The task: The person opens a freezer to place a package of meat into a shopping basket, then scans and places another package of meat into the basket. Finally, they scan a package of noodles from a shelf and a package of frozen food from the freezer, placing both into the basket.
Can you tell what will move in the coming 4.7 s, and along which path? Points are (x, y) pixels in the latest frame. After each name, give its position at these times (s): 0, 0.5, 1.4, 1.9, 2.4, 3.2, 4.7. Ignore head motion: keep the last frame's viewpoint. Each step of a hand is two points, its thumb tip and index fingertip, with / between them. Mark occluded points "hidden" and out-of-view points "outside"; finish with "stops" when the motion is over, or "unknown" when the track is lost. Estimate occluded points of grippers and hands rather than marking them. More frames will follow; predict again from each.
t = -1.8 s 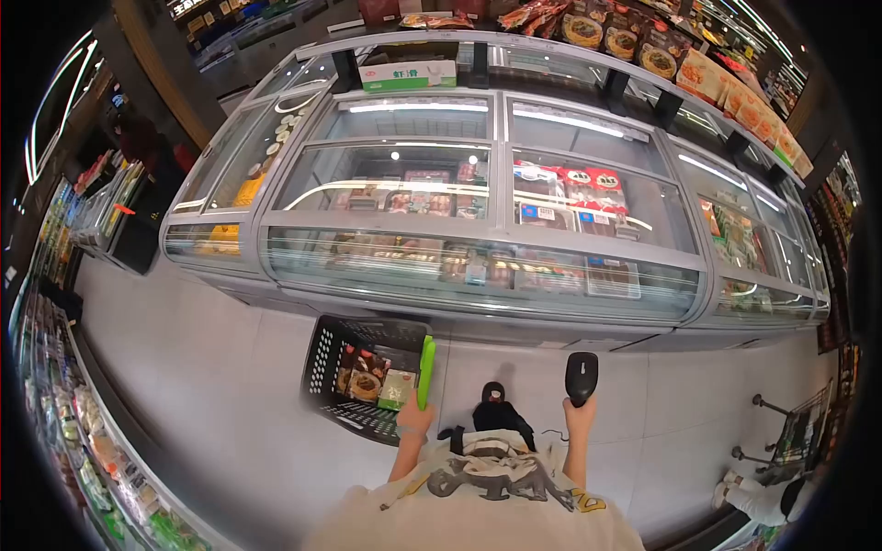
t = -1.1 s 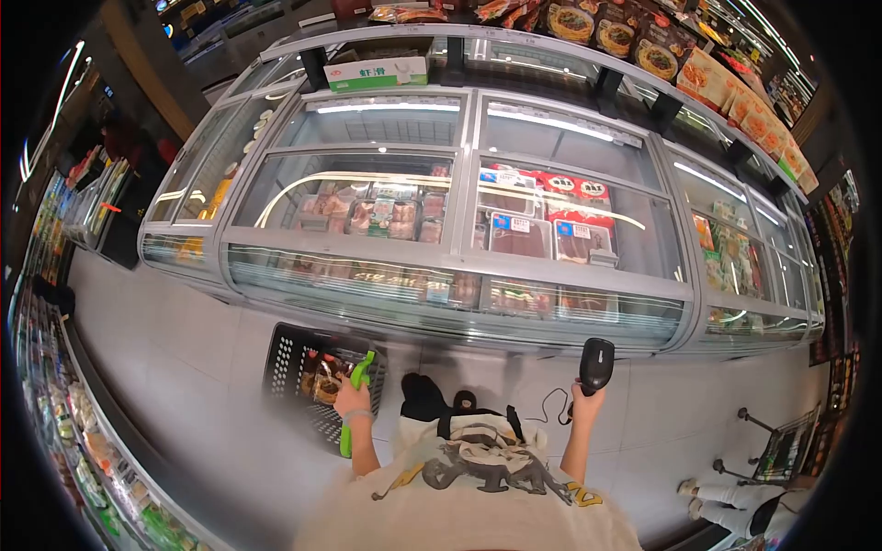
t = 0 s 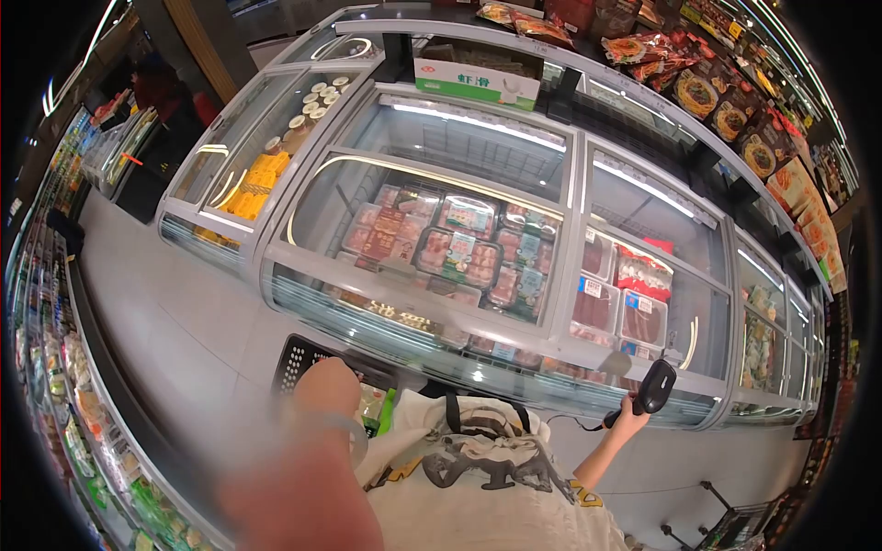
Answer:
black handheld barcode scanner: (653, 388) (666, 355) (651, 350) (638, 335) (634, 343) (630, 343) (620, 333)
sliding glass freezer lid: (420, 237) (420, 237) (426, 231) (435, 204) (454, 163) (456, 154) (456, 154)
black tray of beef rolls: (458, 258) (458, 258) (458, 258) (458, 258) (458, 258) (458, 258) (499, 248)
left hand: outside outside (402, 275)/(395, 274) (416, 231)/(407, 231) (441, 172)/(431, 171) (416, 227)/(416, 241) (483, 240)/(471, 238)
right hand: (627, 397)/(636, 392) (641, 367)/(649, 362) (629, 363)/(634, 359) (618, 348)/(625, 342) (613, 354)/(620, 349) (608, 357)/(617, 351) (598, 346)/(606, 341)

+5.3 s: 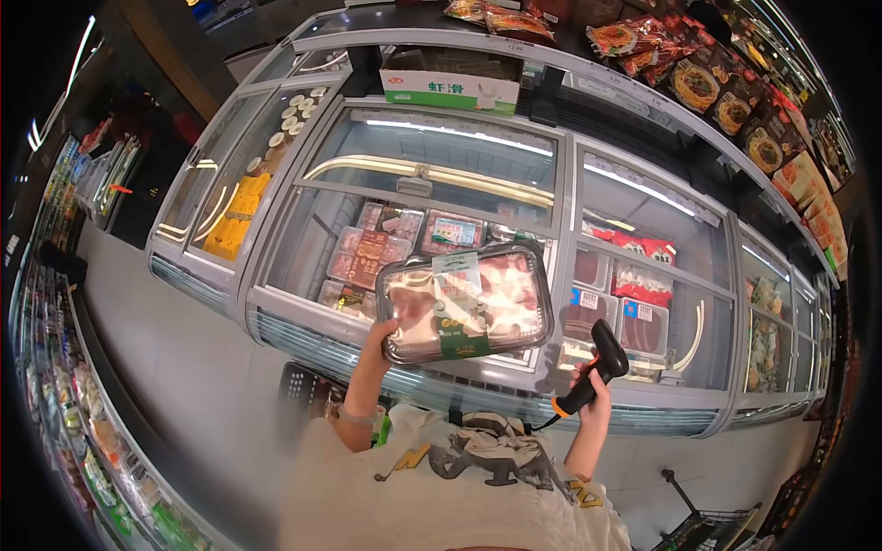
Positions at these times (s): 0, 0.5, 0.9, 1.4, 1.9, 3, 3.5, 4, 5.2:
black shopping basket with green handle: (322, 401) (322, 401) (322, 401) (322, 401) (307, 487) (345, 437) (350, 484) (340, 490) (351, 479)
black handheld barcode scanner: (601, 361) (606, 376) (541, 439) (390, 499) (382, 520) (460, 503) (449, 516) (407, 522) outside
black tray of beef rolls: (463, 303) (501, 385) (458, 437) (271, 503) (302, 477) (414, 422) stops
left hand: (390, 322)/(402, 313) (438, 437)/(437, 418) (394, 500)/(392, 478) outside/(258, 550) (270, 528)/(269, 517) (394, 442)/(400, 444) (383, 467)/(388, 464) (402, 503)/(415, 501) (366, 500)/(360, 498)
right hand: (594, 371)/(595, 352) (590, 406)/(599, 374) (524, 470)/(534, 438) (389, 513)/(385, 491) (381, 534)/(374, 510) (437, 508)/(441, 492) (431, 534)/(443, 522) (399, 538)/(411, 526) outside

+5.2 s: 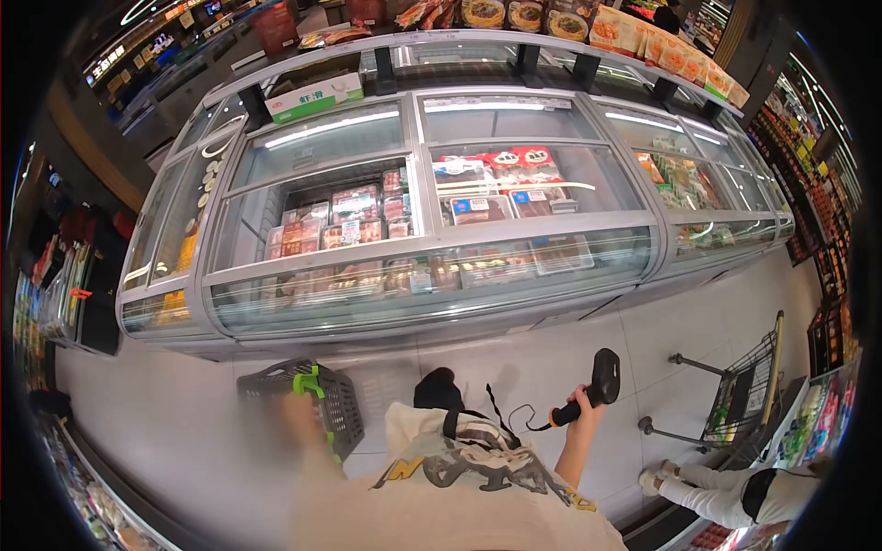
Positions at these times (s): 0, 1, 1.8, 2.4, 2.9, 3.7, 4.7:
black shopping basket with green handle: (311, 408) (411, 370) (430, 347) (423, 349) (423, 353) (432, 356) (426, 343)
black handheld barcode scanner: (601, 382) (636, 202) (588, 172) (560, 135) (562, 131) (691, 185) (653, 164)
sliding glass freezer lid: (535, 185) (535, 185) (534, 179) (516, 148) (515, 136) (520, 125) (520, 125)
left hand: (313, 394)/(310, 400) (439, 358)/(433, 366) (482, 356)/(474, 364) (483, 356)/(479, 364) (482, 356)/(478, 365) (487, 347)/(480, 360) (510, 235)/(510, 253)
right hand: (579, 391)/(588, 385) (640, 213)/(629, 195) (594, 174)/(579, 168) (562, 139)/(549, 134) (566, 135)/(553, 126) (692, 203)/(689, 198) (656, 180)/(653, 174)

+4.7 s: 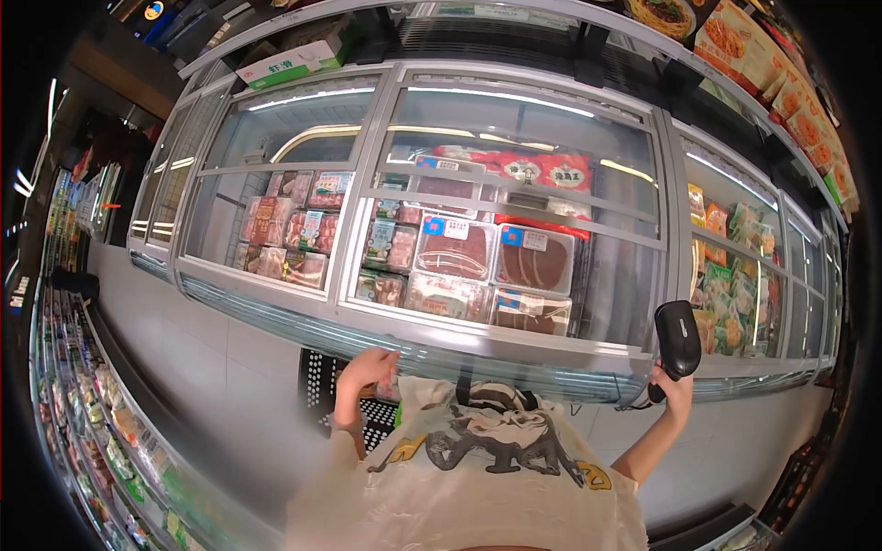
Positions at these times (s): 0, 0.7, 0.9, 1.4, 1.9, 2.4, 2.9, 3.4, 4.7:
black handheld barcode scanner: (675, 342) (650, 319) (647, 315) (643, 315) (640, 311) (618, 282) (602, 239) (614, 281) (597, 306)
clear plastic box of sliced meat: (448, 299) (448, 299) (448, 299) (451, 299) (451, 296) (454, 253) (504, 260) (519, 274) (528, 257)
left hand: (399, 353)/(393, 372) (455, 296)/(454, 264) (454, 303)/(454, 274) (442, 300)/(443, 285) (439, 307)/(453, 288) (449, 270)/(463, 244) (499, 234)/(504, 231) (551, 230)/(536, 228) (567, 214)/(543, 206)
right hand: (655, 374)/(662, 356) (631, 353)/(638, 336) (629, 347)/(634, 332) (624, 346)/(630, 328) (621, 343)/(626, 325) (603, 317)/(605, 295) (584, 280)/(584, 240) (593, 303)/(589, 277) (586, 331)/(590, 290)

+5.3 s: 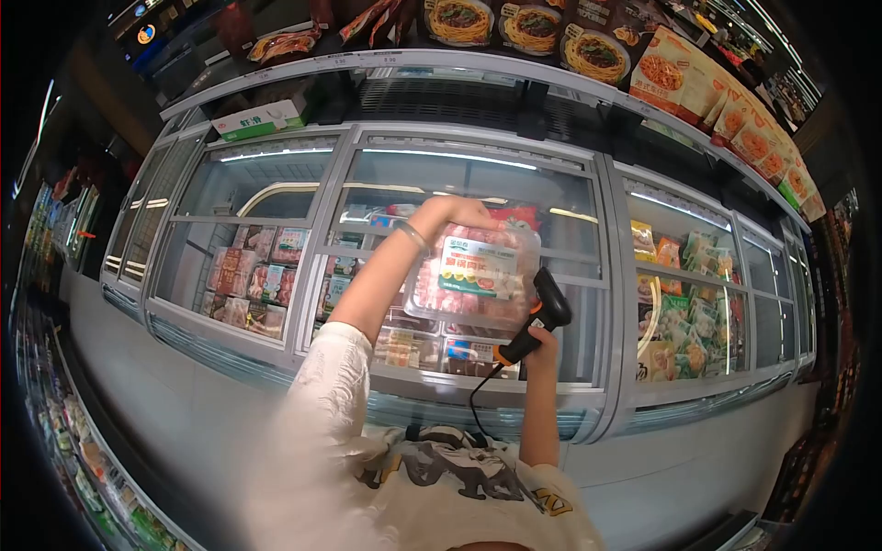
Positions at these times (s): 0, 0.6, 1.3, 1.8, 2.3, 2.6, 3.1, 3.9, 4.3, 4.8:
black handheld barcode scanner: (543, 311) (540, 291) (553, 307) (555, 399) (514, 458) (428, 480) (345, 519) (358, 517) (386, 518) (404, 530)
clear plastic box of sliced meat: (473, 274) (478, 258) (478, 270) (438, 350) (396, 428) (292, 470) (242, 520) (251, 505) (295, 477) (326, 435)
left hand: (501, 228)/(484, 235) (465, 191)/(458, 186) (431, 282)/(438, 271) (378, 395)/(392, 365) (348, 480)/(349, 448) (277, 518)/(274, 498) (239, 549)/(236, 534) (242, 533)/(242, 520) (280, 487)/(278, 480) (324, 446)/(326, 444)
right hand: (532, 333)/(536, 301) (530, 308)/(531, 281) (544, 329)/(541, 294) (544, 432)/(540, 385) (505, 484)/(495, 445) (409, 500)/(419, 480) (336, 528)/(345, 518) (350, 530)/(360, 517) (370, 528)/(384, 519) (384, 531)/(394, 529)

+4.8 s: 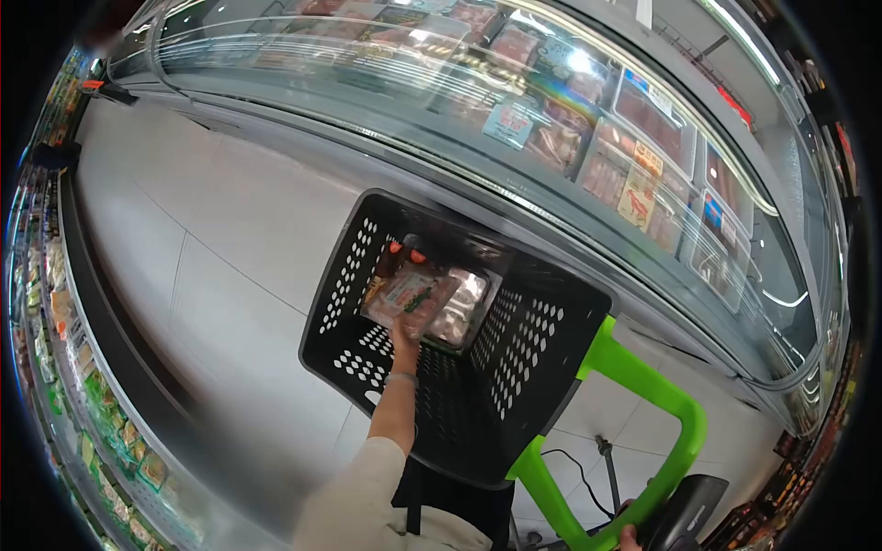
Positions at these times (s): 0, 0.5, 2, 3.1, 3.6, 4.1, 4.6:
black shopping basket with green handle: (448, 337) (456, 340) (452, 338) (469, 341) stops
black handheld barcode scanner: (685, 514) (640, 503) (675, 512) hidden hidden hidden outside
black tray of beef rolls: (460, 306) (460, 306) (464, 342) hidden hidden hidden outside
clear plastic box of sliced meat: (408, 296) (413, 291) (427, 306) (427, 306) (427, 306) (427, 306) hidden
left hand: (405, 314)/(407, 311) (405, 311)/(408, 306) (466, 356)/(461, 348) unknown
right hand: (624, 525)/(631, 514) (611, 495)/(620, 486) (618, 523)/(635, 510) unknown

